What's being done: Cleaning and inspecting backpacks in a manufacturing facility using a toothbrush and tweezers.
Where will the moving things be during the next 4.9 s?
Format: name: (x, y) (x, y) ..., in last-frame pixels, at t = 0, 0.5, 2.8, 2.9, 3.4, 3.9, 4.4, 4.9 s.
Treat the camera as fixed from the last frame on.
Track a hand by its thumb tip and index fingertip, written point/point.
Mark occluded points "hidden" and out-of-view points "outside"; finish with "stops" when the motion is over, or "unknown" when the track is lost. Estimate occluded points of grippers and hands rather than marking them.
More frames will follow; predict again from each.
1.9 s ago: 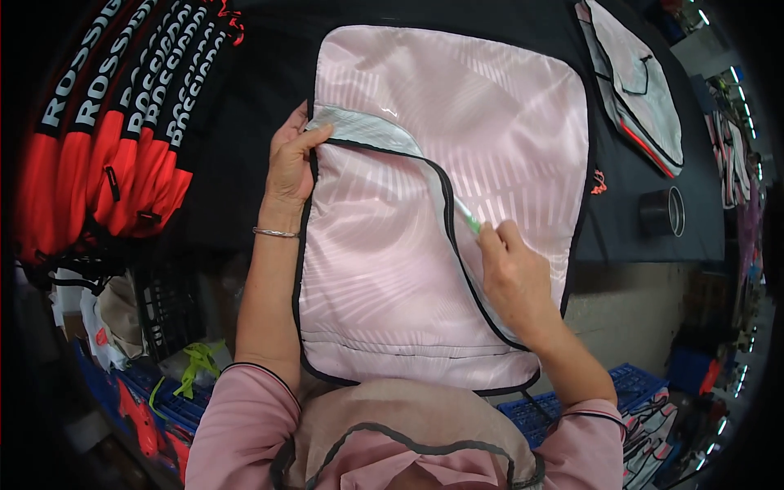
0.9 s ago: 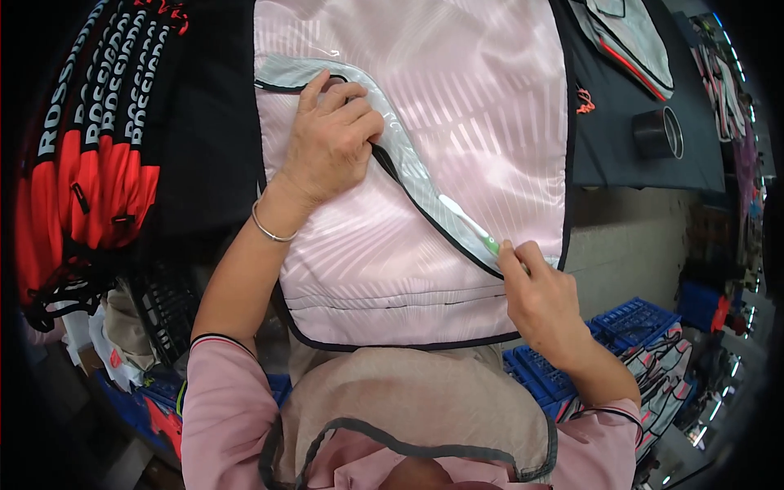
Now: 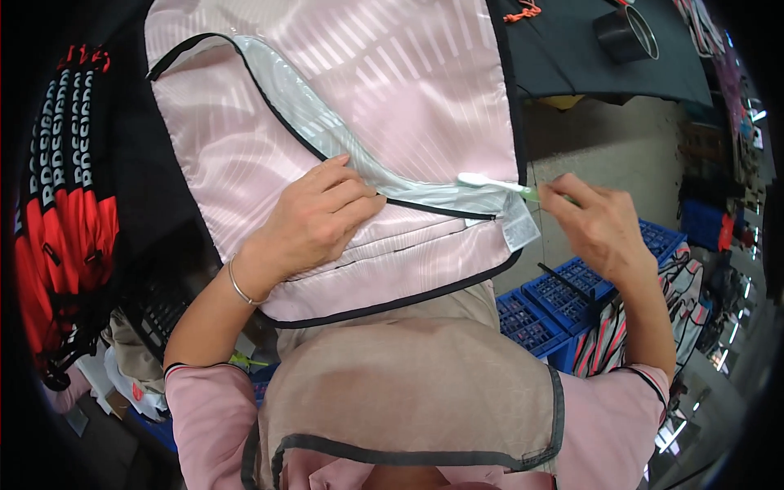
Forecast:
pink patterned backpack with black trim: (349, 135) (356, 140) (268, 110) (269, 107) (265, 113) (254, 119) (225, 157) (217, 173)
green and white toothbrush: (508, 186) (502, 183) (195, 59) (200, 97) (189, 141) (192, 121) (222, 143) (232, 142)
left hand: (363, 215)/(379, 203) (364, 210)/(377, 203) (165, 189)/(163, 194) (179, 191)/(174, 200) (186, 182)/(165, 179) (173, 184)/(153, 179) (174, 223)/(177, 198) (179, 226)/(177, 219)
right hand: (557, 213)/(547, 199) (553, 200)/(544, 191) (238, 62)/(234, 51) (238, 98)/(230, 85) (230, 139)/(201, 131) (235, 112)/(208, 109) (256, 130)/(235, 130) (265, 112)/(235, 127)

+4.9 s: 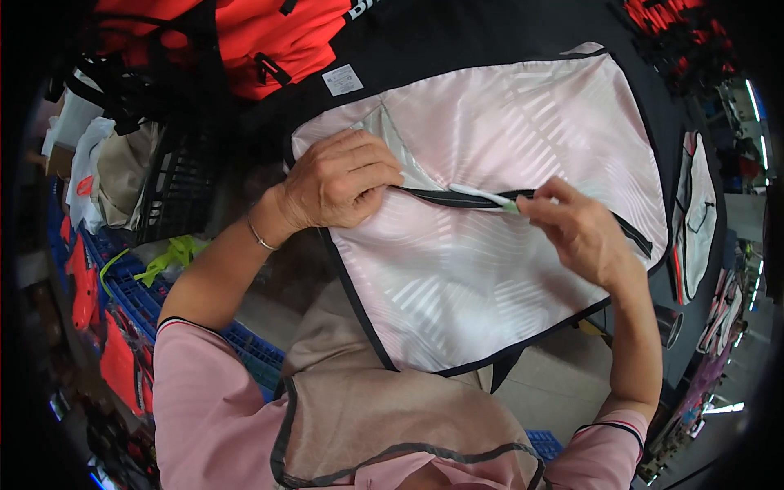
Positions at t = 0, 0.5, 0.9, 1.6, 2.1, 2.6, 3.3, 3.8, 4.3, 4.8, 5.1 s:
pink patterned backpack with black trim: (475, 206) (458, 198) (447, 203) (468, 204) (483, 203) (475, 202) (490, 209) (492, 218) (489, 223) (491, 229) (494, 236)
green and white toothbrush: (496, 198) (516, 185) (508, 187) (551, 197) (596, 220) (613, 232) (622, 259) (606, 262) (605, 319) (598, 327) (587, 332)
left hand: (376, 175)/(392, 175) (393, 223)/(413, 196) (397, 229)/(416, 213) (392, 220)/(411, 208) (531, 237)/(557, 210) (516, 255)/(541, 245) (583, 256)/(597, 244) (536, 318)/(558, 305) (532, 315)/(536, 316) (536, 305)/(538, 309) (535, 305)/(536, 311)
right hand: (538, 220)/(516, 201) (560, 201)/(542, 187) (550, 203)/(534, 188) (583, 212)/(577, 201) (617, 235)/(615, 226) (630, 245)/(627, 238) (632, 276)/(630, 270) (620, 289)/(620, 283) (606, 361)/(613, 352) (591, 372)/(599, 358) (578, 379)/(587, 367)

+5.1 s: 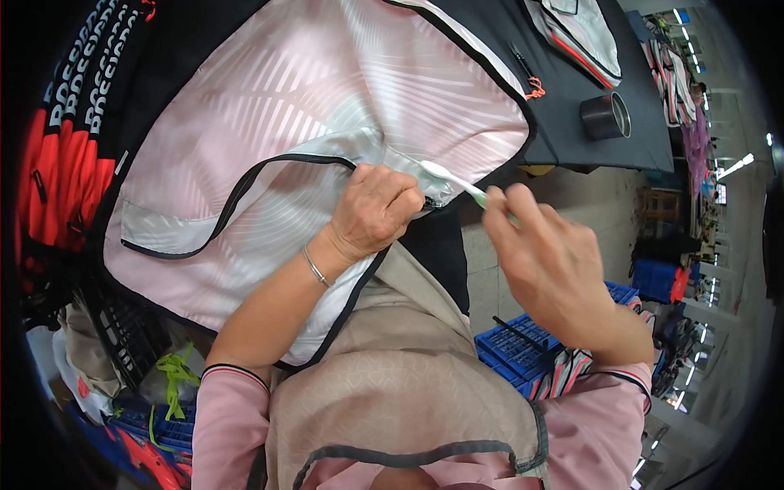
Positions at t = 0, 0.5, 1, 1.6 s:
pink patterned backpack with black trim: (309, 171) (311, 138) (332, 66) (287, 4)
green and white toothbrush: (469, 187) (479, 197) (581, 103) (555, 87)
left hand: (412, 197)/(411, 203) (386, 207)/(394, 195) (361, 81)/(339, 75) (288, 91)/(307, 40)
right hand: (514, 243)/(511, 224) (499, 246)/(500, 234) (566, 128)/(569, 112) (528, 93)/(530, 85)

